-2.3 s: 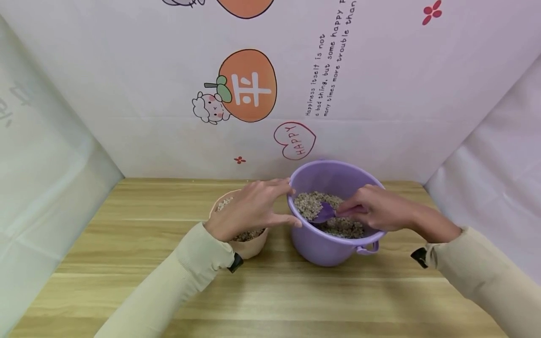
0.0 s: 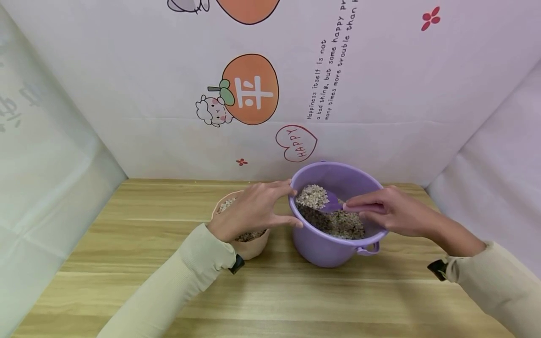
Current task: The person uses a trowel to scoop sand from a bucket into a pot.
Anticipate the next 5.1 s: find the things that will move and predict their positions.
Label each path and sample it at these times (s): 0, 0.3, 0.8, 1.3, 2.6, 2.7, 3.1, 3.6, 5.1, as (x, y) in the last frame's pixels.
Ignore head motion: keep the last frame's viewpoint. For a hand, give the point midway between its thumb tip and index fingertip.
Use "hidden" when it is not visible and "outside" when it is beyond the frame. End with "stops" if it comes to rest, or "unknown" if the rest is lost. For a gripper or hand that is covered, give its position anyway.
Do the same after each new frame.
purple trowel with pink handle: (334, 205) (336, 204) (337, 201) (341, 195) (322, 187) (320, 187) (307, 192) (292, 199) (274, 211)
left hand: (305, 211) (304, 211) (304, 210) (302, 207) (249, 216) (246, 217) (236, 218) (225, 229) (224, 229)
right hand: (358, 212) (359, 211) (361, 208) (366, 204) (348, 196) (345, 196) (331, 199) (315, 205) (304, 216)

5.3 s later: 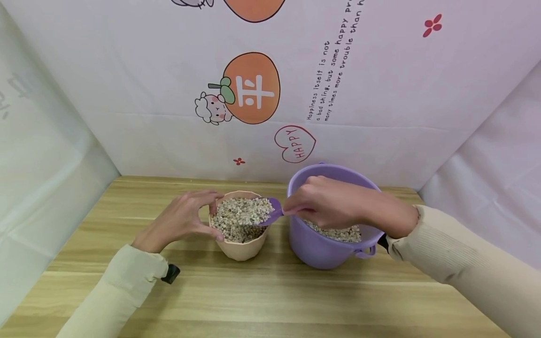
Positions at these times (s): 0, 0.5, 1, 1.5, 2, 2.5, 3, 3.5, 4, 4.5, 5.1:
purple trowel with pink handle: (276, 211) (279, 212) (280, 209) (280, 201) (288, 191) (322, 179) (347, 193) (350, 205) (357, 214) (360, 217) (362, 219)
left hand: (222, 229) (223, 229) (227, 226) (224, 229) (222, 228) (235, 211) (251, 198) (274, 198) (296, 205) (304, 212) (304, 214)
right hand: (309, 213) (308, 212) (317, 201) (317, 194) (319, 200) (347, 188) (368, 200) (372, 211) (379, 220) (386, 218) (387, 218)

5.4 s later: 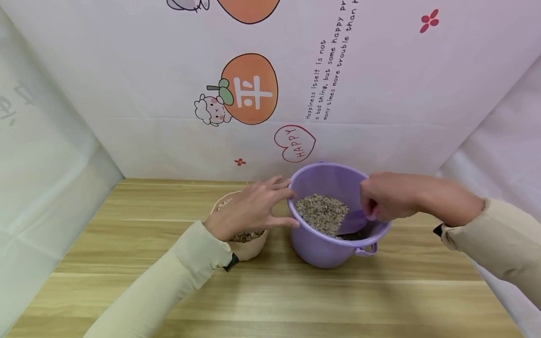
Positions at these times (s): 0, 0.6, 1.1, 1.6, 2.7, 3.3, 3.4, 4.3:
purple trowel with pink handle: (358, 219) (351, 222) (347, 223) (345, 224) (339, 222) (335, 221) (335, 220) (330, 219)
right hand: (384, 217) (375, 223) (371, 226) (367, 228) (360, 227) (355, 227) (355, 227) (348, 226)

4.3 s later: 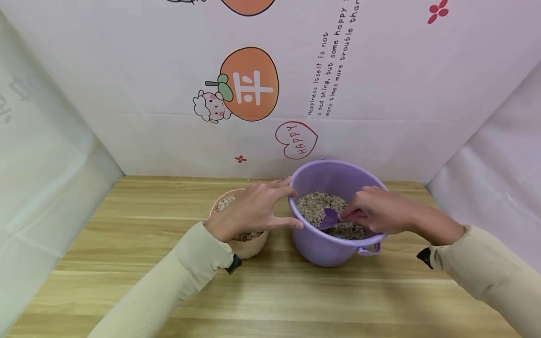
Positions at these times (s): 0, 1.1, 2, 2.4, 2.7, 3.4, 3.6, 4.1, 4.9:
purple trowel with pink handle: (333, 218) (331, 216) (330, 211) (334, 207) (334, 207) (337, 198) (339, 196) (345, 192) (340, 181)
left hand: (304, 213) (304, 213) (304, 212) (304, 212) (304, 213) (304, 210) (304, 209) (301, 207) (267, 202)
right hand: (351, 226) (349, 221) (350, 217) (354, 215) (357, 214) (361, 207) (363, 205) (370, 202) (369, 193)

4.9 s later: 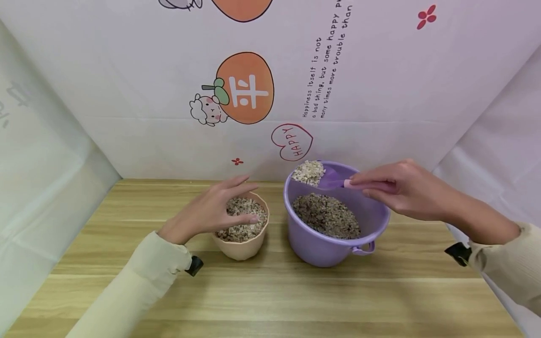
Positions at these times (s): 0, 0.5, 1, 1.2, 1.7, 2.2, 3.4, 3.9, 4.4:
purple trowel with pink handle: (335, 181) (323, 183) (305, 187) (293, 191) (274, 198) (266, 203) (271, 205) (288, 190) (332, 174)
left hand: (264, 203) (243, 217) (230, 223) (226, 227) (222, 231) (220, 231) (220, 230) (220, 230) (223, 224)
right hand: (362, 193) (348, 193) (329, 195) (316, 199) (296, 202) (287, 206) (300, 205) (310, 197) (354, 182)

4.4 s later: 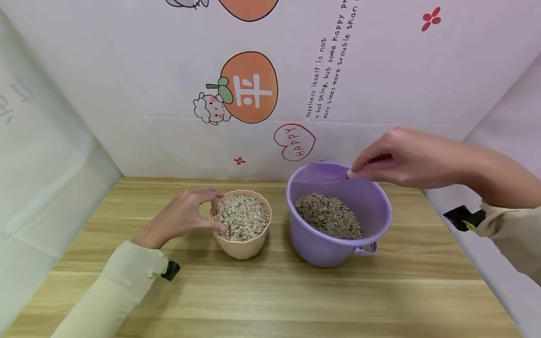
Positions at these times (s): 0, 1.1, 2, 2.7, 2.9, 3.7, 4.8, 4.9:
purple trowel with pink handle: (336, 174) (357, 212) (352, 221) (344, 222) (341, 221) (335, 218) (330, 214) (329, 214)
left hand: (225, 223) (287, 200) (301, 211) stops
right hand: (358, 182) (381, 215) (378, 220) (368, 224) (360, 226) (352, 220) (350, 222) (347, 219)

